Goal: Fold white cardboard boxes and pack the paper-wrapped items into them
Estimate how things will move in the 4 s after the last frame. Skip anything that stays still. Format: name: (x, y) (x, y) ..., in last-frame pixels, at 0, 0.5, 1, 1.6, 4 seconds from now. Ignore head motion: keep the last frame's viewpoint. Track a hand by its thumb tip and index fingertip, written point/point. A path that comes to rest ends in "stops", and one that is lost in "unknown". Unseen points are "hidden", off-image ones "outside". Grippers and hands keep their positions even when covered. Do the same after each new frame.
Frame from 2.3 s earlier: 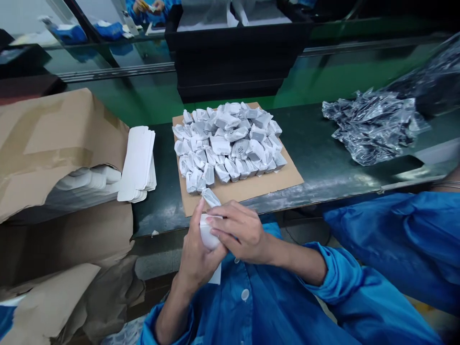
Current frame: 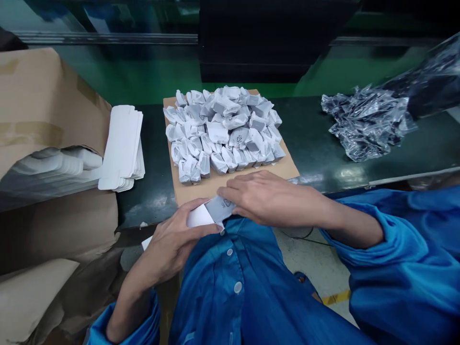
white cardboard box: (191, 221) (187, 217) (190, 215) (192, 229) (348, 164)
paper-wrapped item: (219, 208) (213, 202) (215, 198) (232, 214) hidden
left hand: (196, 228)/(219, 227) (199, 225)/(213, 211) (203, 224)/(209, 201) (208, 236)/(223, 234) unknown
right hand: (234, 208)/(225, 202) (223, 206)/(212, 192) (230, 202)/(219, 192) (239, 212)/(237, 210) (348, 126)/(341, 135)

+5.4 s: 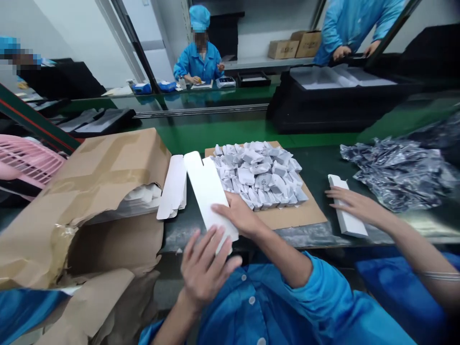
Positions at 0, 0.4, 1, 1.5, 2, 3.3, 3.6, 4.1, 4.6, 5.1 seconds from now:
white cardboard box: (211, 196) (225, 234) (245, 209) (234, 250) (235, 253) (233, 259) (236, 271) (209, 254) (212, 262) (215, 254)
paper-wrapped item: hidden hidden hidden hidden hidden (217, 208) (217, 208) (217, 208) (215, 194) (219, 182)
left hand: (222, 249)/(215, 237) (212, 225)/(211, 226) (211, 238)/(202, 211) (240, 245)/(227, 219) (240, 261)/(237, 235) (244, 262)/(224, 225) (245, 269)/(234, 233) (208, 242)/(182, 225) (214, 271)/(208, 245) (224, 262)/(217, 237)
right hand: (212, 207)/(210, 203) (247, 247)/(242, 212) (256, 235)/(258, 212) (243, 236)/(236, 227) (244, 224)/(238, 224) (238, 254)/(233, 247) (242, 260)/(236, 254) (233, 281)/(228, 244) (217, 213)/(211, 214) (219, 179)/(220, 175)

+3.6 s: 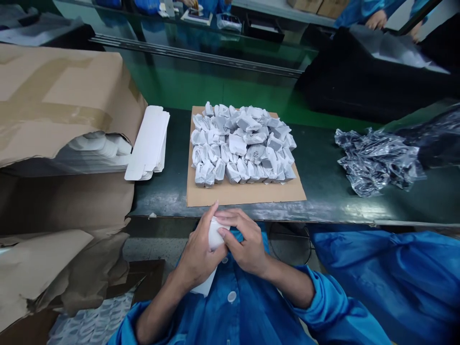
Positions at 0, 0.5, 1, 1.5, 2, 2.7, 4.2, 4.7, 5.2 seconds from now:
white cardboard box: (214, 241) (184, 223) (188, 230) (192, 222) (199, 194) (216, 207) (329, 186) (338, 193) (338, 193)
paper-wrapped item: (200, 174) (200, 174) (199, 159) (205, 146) (213, 109) (249, 189) hidden hidden hidden
paper-wrapped item: hidden hidden hidden (205, 162) (209, 176) (207, 186) stops
white cardboard box: (147, 143) (147, 143) (147, 143) (147, 143) (147, 143) (147, 143) (148, 138) (169, 142) (211, 209)
left hand: (222, 235)/(215, 202) (186, 208)/(156, 189) (191, 235)/(186, 211) (202, 228)/(197, 204) (211, 198)/(218, 179) (213, 215)/(211, 190) (157, 167)/(146, 150) (171, 186)/(168, 166) (190, 202)/(194, 201)
right hand: (220, 228)/(215, 222) (209, 246)/(207, 212) (199, 180)/(193, 181) (206, 141)/(207, 138) (209, 108)/(212, 111) (250, 207)/(253, 185) (346, 157)/(346, 149) (206, 180)/(207, 157) (227, 223)/(225, 186)

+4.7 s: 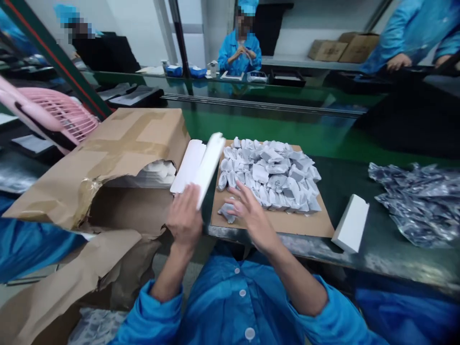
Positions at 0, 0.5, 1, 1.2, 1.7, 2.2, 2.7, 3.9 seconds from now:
white cardboard box: (206, 171) (234, 230) (252, 238) (252, 244) (253, 243) (214, 230) (227, 249) (227, 261)
left hand: (202, 205)/(201, 188) (216, 221)/(218, 222) (227, 233)/(231, 227) (228, 241)/(232, 234) (223, 237)/(229, 236) (231, 236)/(203, 214) (233, 249)/(225, 228) (238, 252)/(229, 223)
right hand: (232, 203)/(233, 184) (248, 248)/(248, 211) (258, 252)/(252, 224) (258, 261)/(252, 227) (263, 255)/(254, 235) (220, 272)/(223, 234) (237, 243)/(233, 228) (234, 252)/(228, 233)

